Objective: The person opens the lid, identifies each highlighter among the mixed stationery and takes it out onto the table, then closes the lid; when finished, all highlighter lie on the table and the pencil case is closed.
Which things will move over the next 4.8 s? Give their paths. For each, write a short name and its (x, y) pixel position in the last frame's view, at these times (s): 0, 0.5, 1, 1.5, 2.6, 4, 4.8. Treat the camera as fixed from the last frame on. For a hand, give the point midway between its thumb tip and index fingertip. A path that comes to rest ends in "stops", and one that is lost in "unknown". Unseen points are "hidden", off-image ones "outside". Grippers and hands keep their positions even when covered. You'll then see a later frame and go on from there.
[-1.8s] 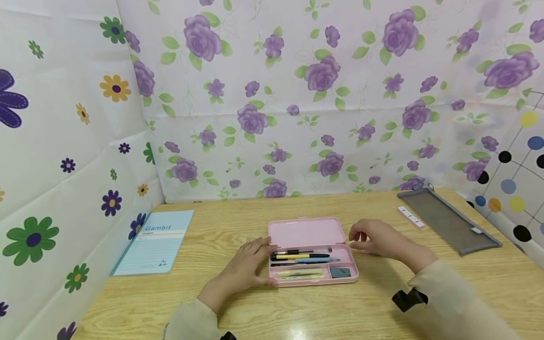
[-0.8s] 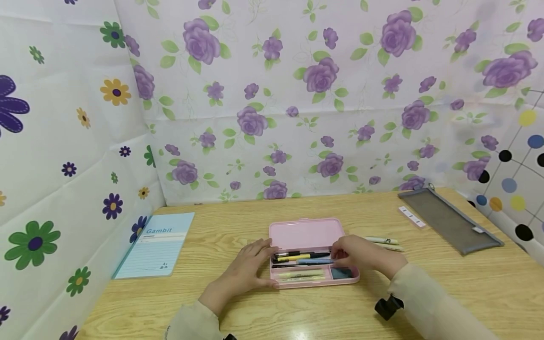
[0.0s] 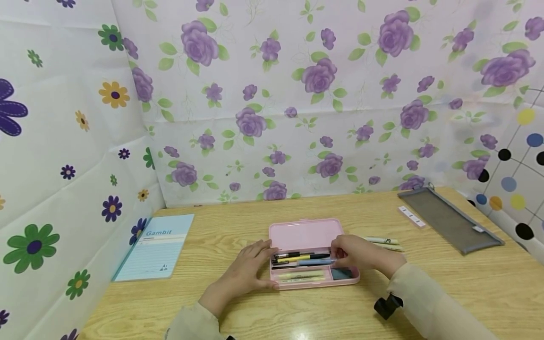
blue highlighter: (318, 262) (319, 258) (329, 250) (347, 245) (377, 251) (379, 258) (384, 260)
right hand: (328, 260) (331, 256) (343, 250) (359, 245) (385, 254) (387, 262) (385, 255)

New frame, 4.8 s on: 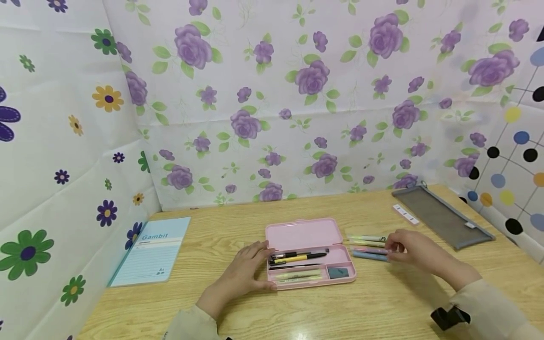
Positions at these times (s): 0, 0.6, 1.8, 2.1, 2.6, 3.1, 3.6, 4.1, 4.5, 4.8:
pale yellow-green highlighter: (300, 279) (300, 279) (300, 279) (300, 279) (298, 279) (299, 278) (305, 272) (320, 260) (335, 254) (347, 251)
right hand: (380, 253) (361, 244) (318, 274) (316, 276) (314, 276) (315, 275) (318, 270) (334, 260) (348, 254) (358, 253)

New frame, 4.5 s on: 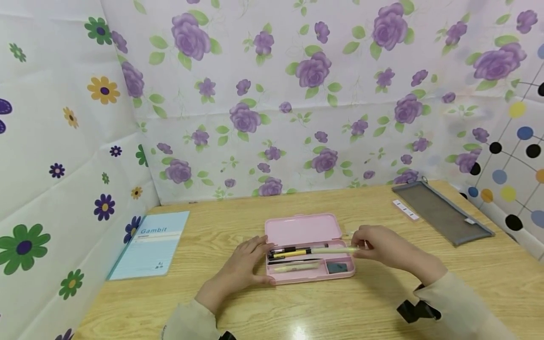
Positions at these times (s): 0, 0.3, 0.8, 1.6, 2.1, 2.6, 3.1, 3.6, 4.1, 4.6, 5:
pale yellow-green highlighter: (334, 250) (346, 248) (362, 251) (375, 256) (374, 257) (375, 259) (375, 260) (382, 266) stops
right hand: (348, 250) (357, 249) (372, 254) (386, 259) (385, 261) (385, 263) (386, 261) (383, 255) (362, 249) (339, 249) (321, 256)

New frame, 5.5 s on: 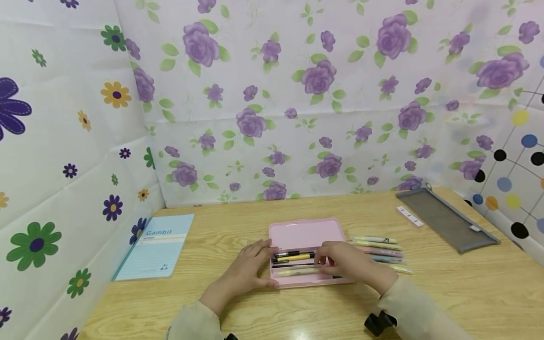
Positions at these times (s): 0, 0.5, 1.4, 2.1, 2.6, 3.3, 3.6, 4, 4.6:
pale yellow-green highlighter: (300, 272) (300, 277) (300, 276) (305, 267) (317, 260) (347, 255) (355, 254) (369, 257) (384, 265)
right hand: (313, 264) (310, 270) (311, 271) (320, 263) (334, 257) (360, 254) (370, 256) (383, 260) (399, 268)

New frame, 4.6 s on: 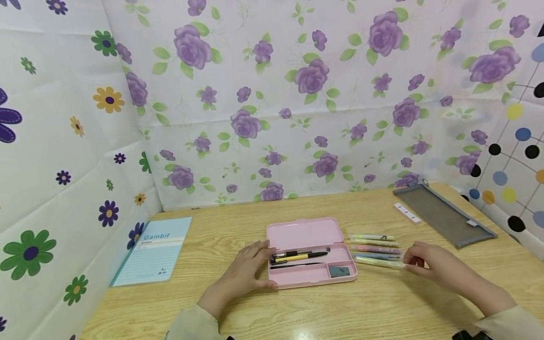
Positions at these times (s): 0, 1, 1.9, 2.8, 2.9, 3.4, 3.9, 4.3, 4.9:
right hand: (397, 265) (397, 273) (394, 271) (364, 253) (361, 251) (345, 238) (336, 230) stops

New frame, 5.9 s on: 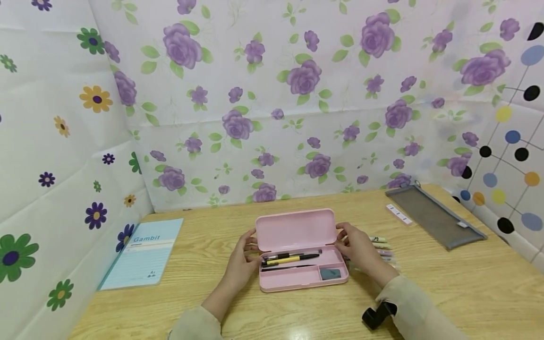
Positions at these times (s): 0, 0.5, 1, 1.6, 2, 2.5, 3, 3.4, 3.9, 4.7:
pink plastic pencil case: (302, 255) (302, 257) (302, 259) (302, 261) (302, 261) (302, 264) stops
left hand: (256, 241) (258, 245) (259, 247) (259, 248) (258, 248) (261, 247) (267, 250) (273, 254) (276, 262) (276, 266)
right hand: (330, 234) (331, 237) (329, 237) (323, 224) (324, 226) (325, 232) (326, 241) (325, 249) (322, 257) (320, 261)

